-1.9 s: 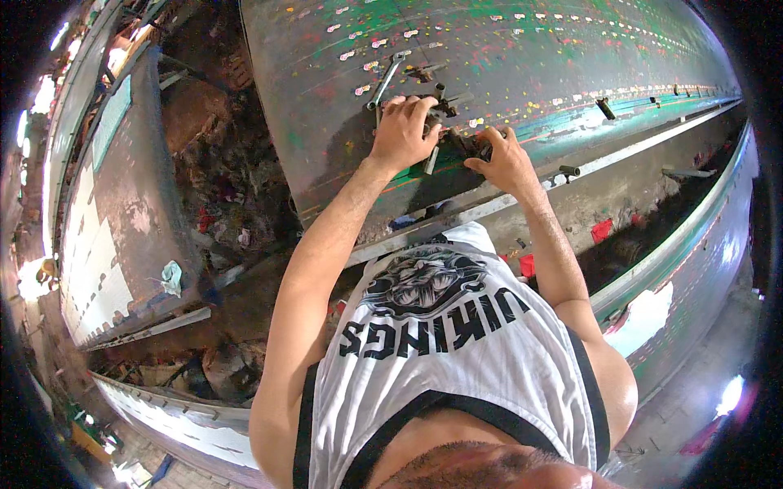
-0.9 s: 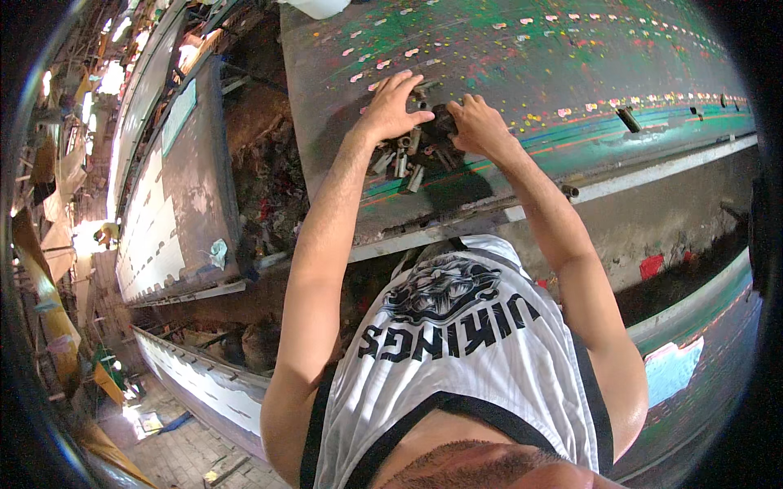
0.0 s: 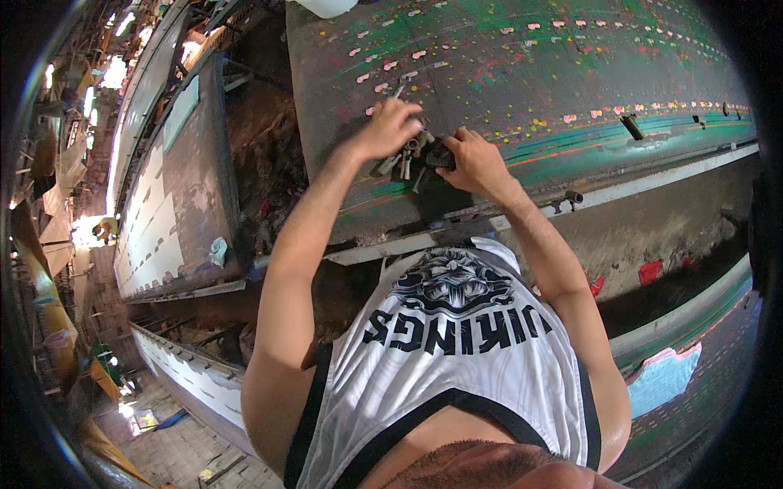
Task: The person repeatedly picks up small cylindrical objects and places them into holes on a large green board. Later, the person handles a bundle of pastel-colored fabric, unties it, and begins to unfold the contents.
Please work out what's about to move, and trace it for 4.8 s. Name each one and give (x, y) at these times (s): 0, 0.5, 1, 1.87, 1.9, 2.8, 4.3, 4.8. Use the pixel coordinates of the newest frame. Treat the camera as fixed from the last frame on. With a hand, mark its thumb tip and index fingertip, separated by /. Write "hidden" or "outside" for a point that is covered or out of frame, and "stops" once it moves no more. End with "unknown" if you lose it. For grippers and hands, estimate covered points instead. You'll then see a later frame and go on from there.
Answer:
bunch of metal tube clamps: (404, 149) (439, 153) (438, 152) (432, 142) (432, 142) (417, 108) (395, 136) (388, 136)
bunch of metal tube clamps: (440, 154) (458, 158) (469, 150) (468, 159) (468, 159) (444, 166) (408, 142) (408, 137)
left hand: (415, 129)/(418, 106) (434, 182)/(448, 132) (434, 165)/(449, 131) (429, 153)/(428, 130) (429, 150)/(428, 128) (419, 102)/(415, 92) (390, 150)/(395, 118) (381, 148)/(382, 131)
right hand: (445, 169)/(452, 144) (460, 175)/(471, 141) (463, 163)/(482, 163) (473, 154)/(461, 150) (474, 154)/(461, 148) (447, 162)/(446, 139) (410, 154)/(414, 129) (396, 157)/(411, 139)

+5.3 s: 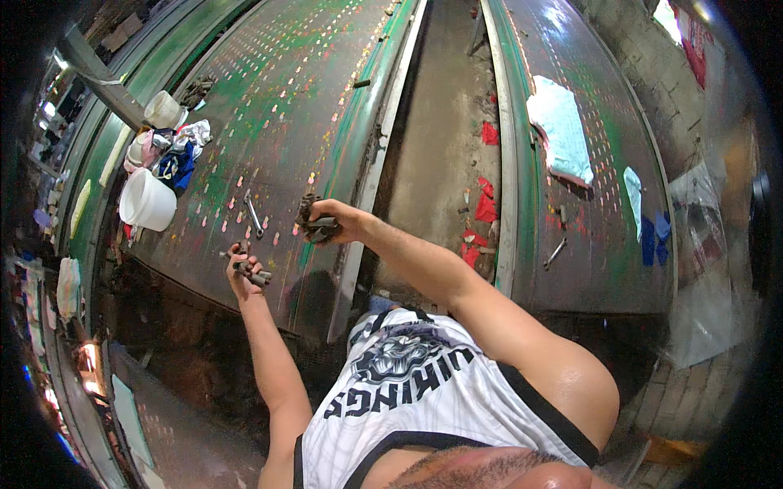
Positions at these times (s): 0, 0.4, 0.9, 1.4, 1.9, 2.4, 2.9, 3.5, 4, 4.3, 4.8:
bunch of metal tube clamps: (250, 269) (350, 329) (423, 325) (478, 313) (529, 344) (582, 374) (640, 363) (668, 346) (683, 344) (685, 330) (687, 312)
bunch of metal tube clamps: (317, 221) (438, 317) (486, 354) (512, 375) (548, 410) (569, 445) (622, 425) (673, 381) (703, 333) (708, 303) (703, 262)
left hand: (243, 254)/(237, 245) (344, 330)/(361, 299) (421, 323)/(447, 312) (475, 312)/(496, 314) (534, 339)/(542, 340) (586, 374)/(589, 374) (643, 363)/(644, 364) (670, 342)/(671, 339) (684, 342)/(683, 334) (686, 327)/(684, 319) (688, 309)/(683, 301)
right hand: (311, 218)/(307, 223) (444, 323)/(422, 304) (485, 369)/(475, 340) (514, 385)/(512, 357) (547, 419)/(551, 400) (565, 450)/(575, 437) (618, 431)/(625, 422) (672, 384)/(674, 374) (703, 338)/(702, 326) (710, 306)/(708, 296) (705, 262)/(702, 253)

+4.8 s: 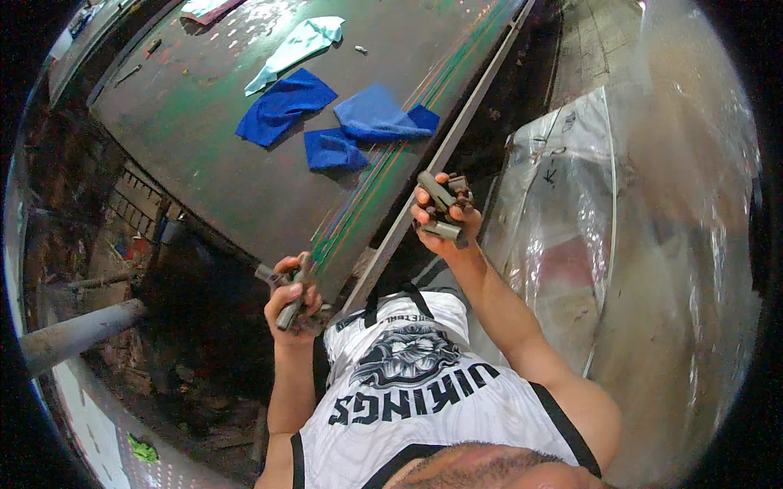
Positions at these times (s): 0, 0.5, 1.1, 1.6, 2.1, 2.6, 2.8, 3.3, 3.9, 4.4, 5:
bunch of metal tube clamps: (294, 296) (380, 207) (384, 123) (474, 51) (501, 26) (519, 13) (508, 10) outside outside outside outside
bunch of metal tube clamps: (445, 205) (457, 100) (472, 37) (511, 26) (537, 52) (552, 53) (554, 46) (536, 9) outside outside outside
left hand: (293, 289)/(292, 258) (373, 199)/(361, 180) (373, 115)/(369, 103) (471, 49)/(467, 45) (501, 26)/(502, 28) (520, 14)/(523, 17) (512, 8)/(511, 10) outside outside outside outside
right hand: (458, 212)/(442, 175) (471, 108)/(447, 89) (479, 37)/(464, 25) (516, 28)/(506, 19) (544, 57)/(534, 47) (556, 56)/(549, 49) (557, 49)/(551, 41) (538, 9)/(529, 6) outside outside outside

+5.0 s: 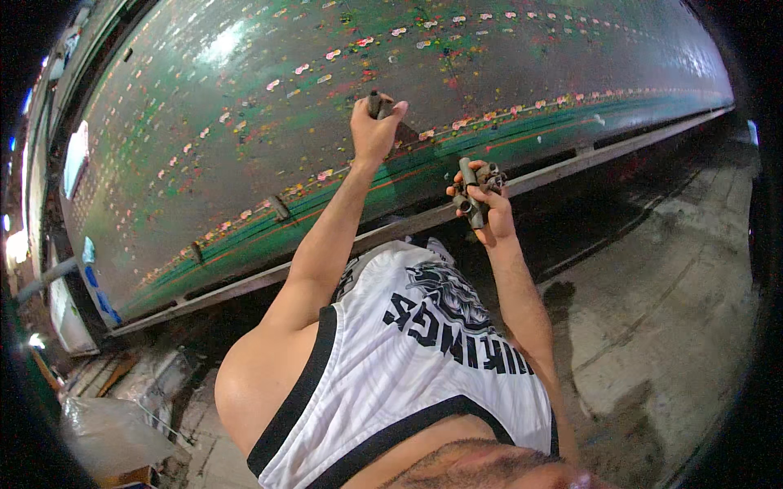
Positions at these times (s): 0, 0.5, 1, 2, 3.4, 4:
bunch of metal tube clamps: (378, 108) (377, 76) (534, 71) hidden hidden hidden
bunch of metal tube clamps: (477, 189) (514, 162) (598, 155) (643, 98) (696, 113) (706, 117)
metal tube clamp: hidden hidden hidden (615, 74) (671, 88) (687, 81)
left hand: (403, 106)/(388, 109) (411, 69)/(398, 71) (541, 82)/(534, 72) (612, 82)/(604, 72) (662, 91)/(663, 78) (682, 90)/(684, 86)
right hand: (471, 188)/(470, 165) (512, 159)/(508, 140) (593, 156)/(592, 136) (645, 96)/(640, 86) (697, 111)/(694, 106) (707, 114)/(704, 109)

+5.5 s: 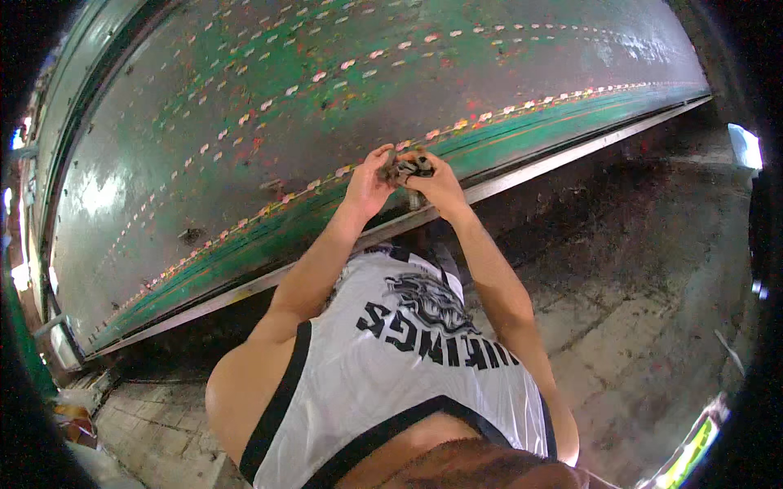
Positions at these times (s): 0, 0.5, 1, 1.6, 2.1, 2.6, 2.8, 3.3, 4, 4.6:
bunch of metal tube clamps: (406, 170) (518, 122) (543, 119) (584, 106) (602, 108) (616, 100) (619, 95) (630, 79) (641, 94) (647, 88)
metal tube clamp: hidden (446, 171) (414, 126) (414, 126) (414, 126) (414, 126) (414, 126) (414, 126) (414, 126) hidden
metal tube clamp: hidden hidden hidden (515, 96) (466, 90) (365, 146) stops
metal tube clamp: hidden hidden hidden hidden hidden hidden hidden hidden (652, 88) (633, 83)
left hand: (382, 150)/(391, 145) (456, 157)/(456, 133) (453, 164)/(439, 172) (535, 66)/(525, 80) (527, 96)/(524, 91) (552, 138)/(548, 135) (566, 103)/(563, 93) (594, 93)/(586, 73) (627, 90)/(623, 79) (646, 101)/(643, 94)
right hand: (403, 180)/(402, 157) (518, 113)/(518, 106) (543, 112)/(539, 105) (585, 96)/(583, 93) (603, 94)/(596, 87) (615, 88)/(607, 83) (619, 84)/(612, 81) (626, 73)/(626, 72) (641, 91)/(636, 86) (648, 87)/(644, 82)

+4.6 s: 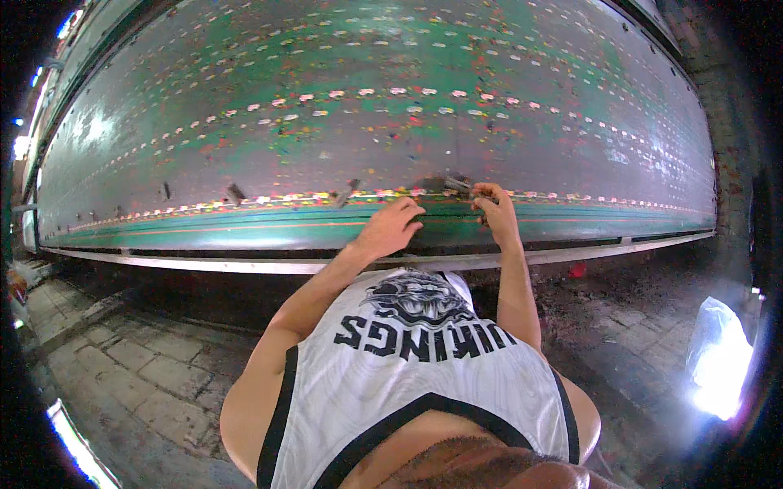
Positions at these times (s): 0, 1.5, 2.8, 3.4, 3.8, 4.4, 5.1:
metal tube clamp: (458, 185) (607, 190) (607, 190) hidden hidden hidden hidden
metal tube clamp: hidden (599, 201) (640, 186) (640, 186) (640, 186) hidden hidden
left hand: (420, 226)/(421, 211) (529, 211)/(530, 196) (605, 189)/(607, 173) (678, 231)/(681, 223) (696, 222)/(698, 217) (710, 246)/(711, 242) (710, 216)/(710, 213)
right hand: (480, 199)/(479, 187) (604, 201)/(603, 194) (661, 217)/(657, 212) (702, 265)/(701, 262) (706, 262)/(704, 260) (720, 238)/(719, 235) (710, 207)/(714, 205)

